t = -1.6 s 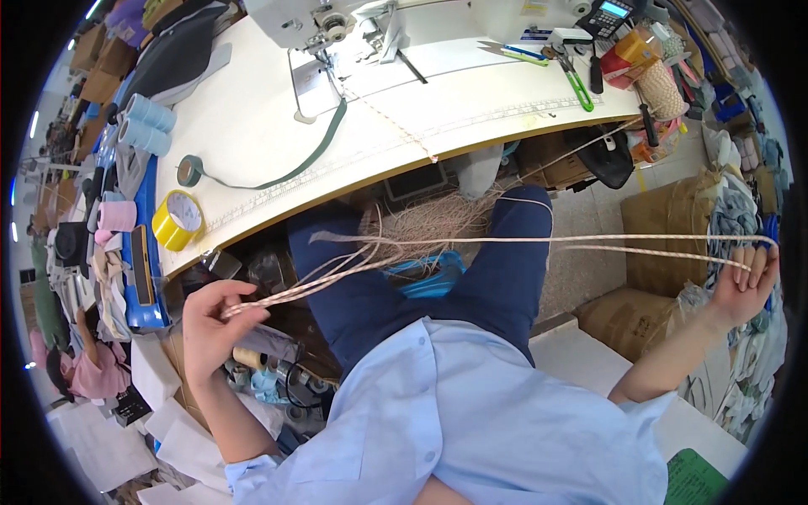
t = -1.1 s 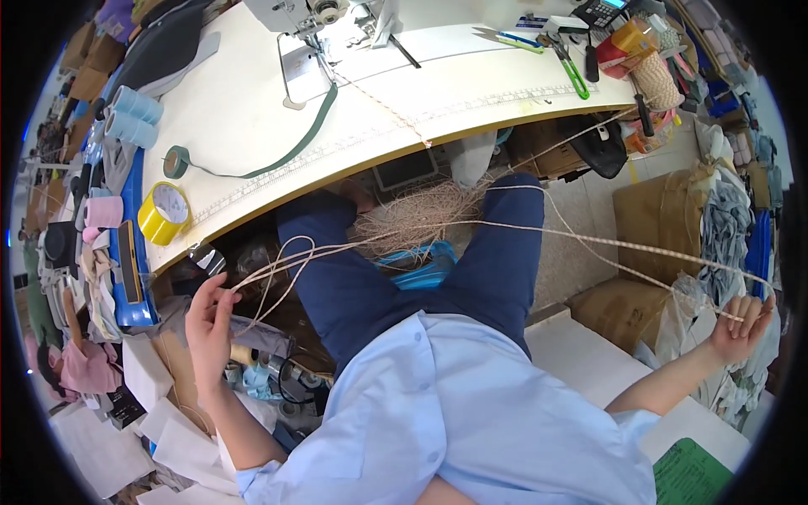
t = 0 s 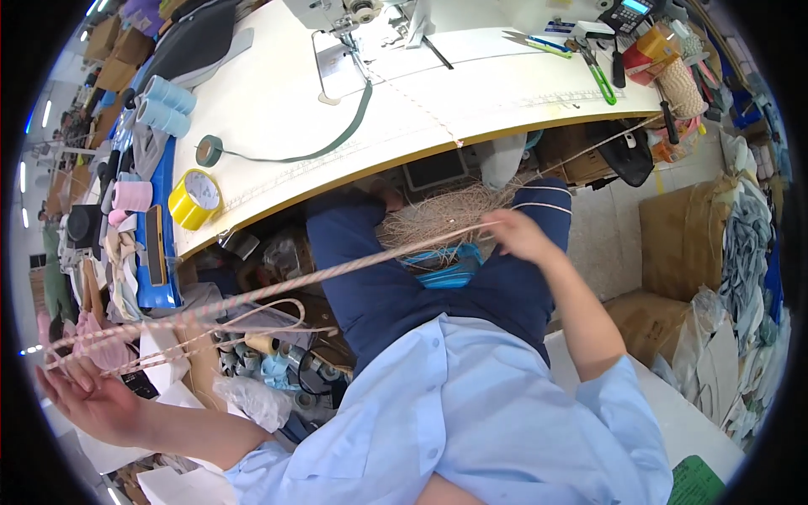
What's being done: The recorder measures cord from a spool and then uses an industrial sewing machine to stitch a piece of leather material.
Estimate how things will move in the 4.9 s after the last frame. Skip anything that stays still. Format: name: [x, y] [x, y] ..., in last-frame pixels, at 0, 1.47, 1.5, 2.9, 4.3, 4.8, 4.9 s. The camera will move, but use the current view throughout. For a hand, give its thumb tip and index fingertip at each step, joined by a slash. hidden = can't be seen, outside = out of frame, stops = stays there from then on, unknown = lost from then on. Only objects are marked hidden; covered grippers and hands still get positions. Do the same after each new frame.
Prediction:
beige braided cord: [316, 276] [508, 319] [506, 330] [462, 297] [449, 250] [406, 257] [405, 257]
left hand: [58, 377]/[48, 359] [221, 319]/[222, 297] [220, 321]/[220, 299] [390, 239]/[430, 243] [451, 260]/[454, 267] [413, 265]/[423, 272] [409, 265]/[419, 273]
right hand: [486, 226]/[482, 229] [771, 258]/[765, 238] [776, 257]/[769, 238] [508, 305]/[502, 294] [457, 240]/[459, 240] [447, 68]/[437, 58] [424, 35]/[417, 28]

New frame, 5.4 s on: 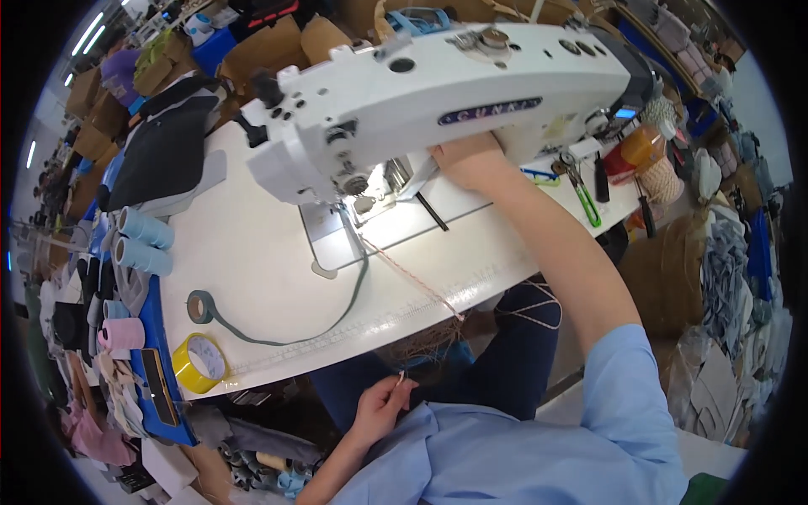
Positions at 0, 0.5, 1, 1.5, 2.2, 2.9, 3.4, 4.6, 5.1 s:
beige braided cord: [400, 379] [423, 400] [424, 404] [431, 401] [424, 396] [429, 398] [426, 369] hidden hidden
dark green ribbon strip: [347, 313] [347, 313] [347, 313] [347, 313] [347, 313] [347, 313] [347, 313] [332, 302] [320, 309]
grey fabric strap: [417, 181] [430, 171] stops
left hand: [407, 386]/[415, 389] [429, 405]/[434, 408] [431, 409]/[437, 412] [439, 408]/[444, 409] [434, 399]/[440, 402] [426, 428]/[432, 403] [261, 205]/[263, 192] [280, 160]/[285, 150] [323, 162]/[296, 129]
right hand: [432, 141]/[437, 129] [436, 221]/[441, 204] [435, 227]/[439, 225] [434, 230]/[433, 224] [417, 225]/[421, 208] [434, 411]/[422, 376] [449, 378]/[443, 377] [433, 360]/[423, 346] [433, 359]/[423, 348]

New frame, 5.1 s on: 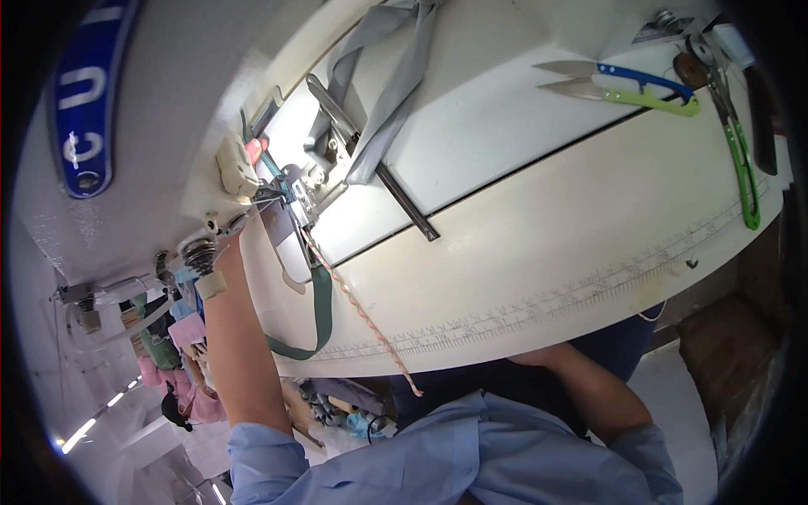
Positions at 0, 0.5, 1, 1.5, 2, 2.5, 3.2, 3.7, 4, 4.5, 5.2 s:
beige braided cord: hidden [638, 276] [524, 279] [500, 329] [409, 417] [366, 408] [409, 382] [387, 396] [372, 395] [359, 403] [349, 408]
blue and green thread snips: [621, 87] [621, 87] [621, 87] [621, 87] [621, 87] [621, 87] [625, 95] [629, 73] [387, 406] [323, 372] [321, 376]
dark green ribbon strip: [323, 309] [361, 291] [342, 312] [353, 299] stops
left hand: [271, 136]/[236, 106] [161, 94]/[149, 91] unknown
right hand: [489, 335]/[482, 317] [507, 307]/[508, 300] [526, 297]/[525, 300] [512, 351]/[511, 346] [435, 432]/[430, 428] [387, 425]/[384, 416] [687, 142]/[671, 92] [667, 118]/[661, 89] [385, 433]/[372, 387] [315, 394]/[326, 376] [309, 390]/[323, 378]

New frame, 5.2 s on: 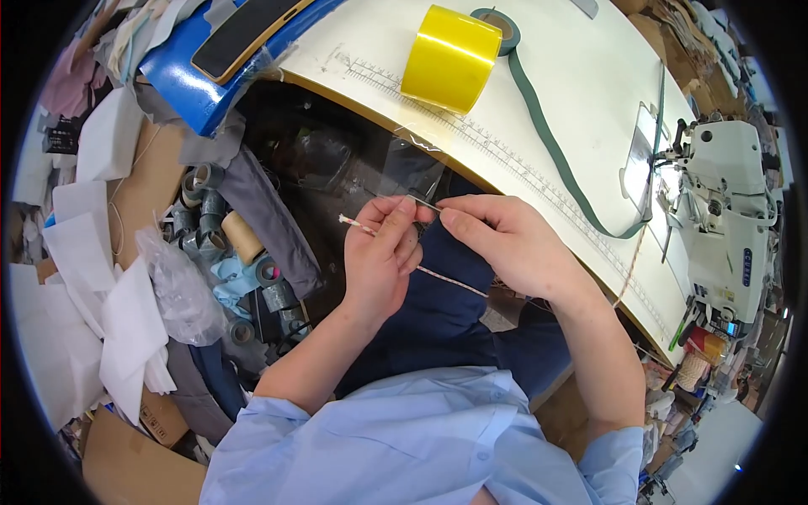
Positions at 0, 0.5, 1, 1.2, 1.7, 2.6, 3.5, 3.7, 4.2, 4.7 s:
beige braided cord: [451, 282] [450, 282] [451, 282] [451, 282] [448, 283] [447, 283] [493, 313] [531, 335] [558, 357] [559, 318]
blue and green thread snips: [429, 206] [423, 204] [425, 204] [426, 202] [417, 203] [402, 196] [676, 301] [675, 307] [674, 315] [674, 315]
piece of clear tape: [407, 199] [406, 201] [409, 204] [409, 204] [406, 206] [399, 203] [492, 265] [538, 301] [599, 339] [610, 364]
left hand: [403, 206]/[410, 204] [394, 204]/[406, 205] [389, 200]/[404, 201] [388, 201]/[404, 202] [389, 201]/[401, 206] [388, 203]/[403, 206] [467, 271]/[486, 258] [524, 318]/[542, 300] [573, 357]/[593, 338] [559, 327]/[561, 323]
right hand: [452, 216]/[444, 214] [444, 213]/[436, 210] [448, 216]/[438, 208] [449, 214]/[438, 208] [440, 213]/[428, 210] [427, 209]/[419, 206] [672, 299]/[678, 292] [668, 307]/[679, 300] [591, 370]/[620, 340] [606, 378]/[629, 355]

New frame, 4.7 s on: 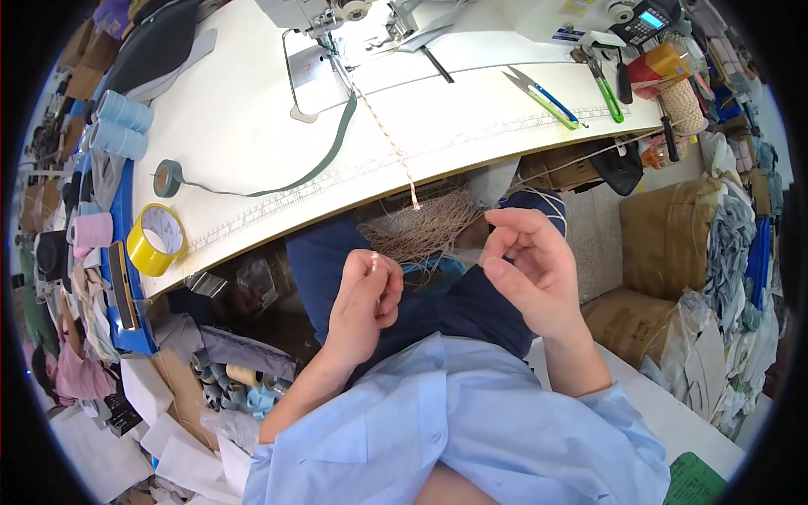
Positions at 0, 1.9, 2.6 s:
beige braided cord: [375, 265] [406, 259] [408, 261]
piece of clear tape: [475, 250] [403, 247] [414, 233]
left hand: [384, 270]/[388, 264] [399, 266]/[421, 269] [403, 269]/[422, 261]
right hand: [486, 268]/[489, 216] [422, 264]/[427, 225] [434, 264]/[440, 223]

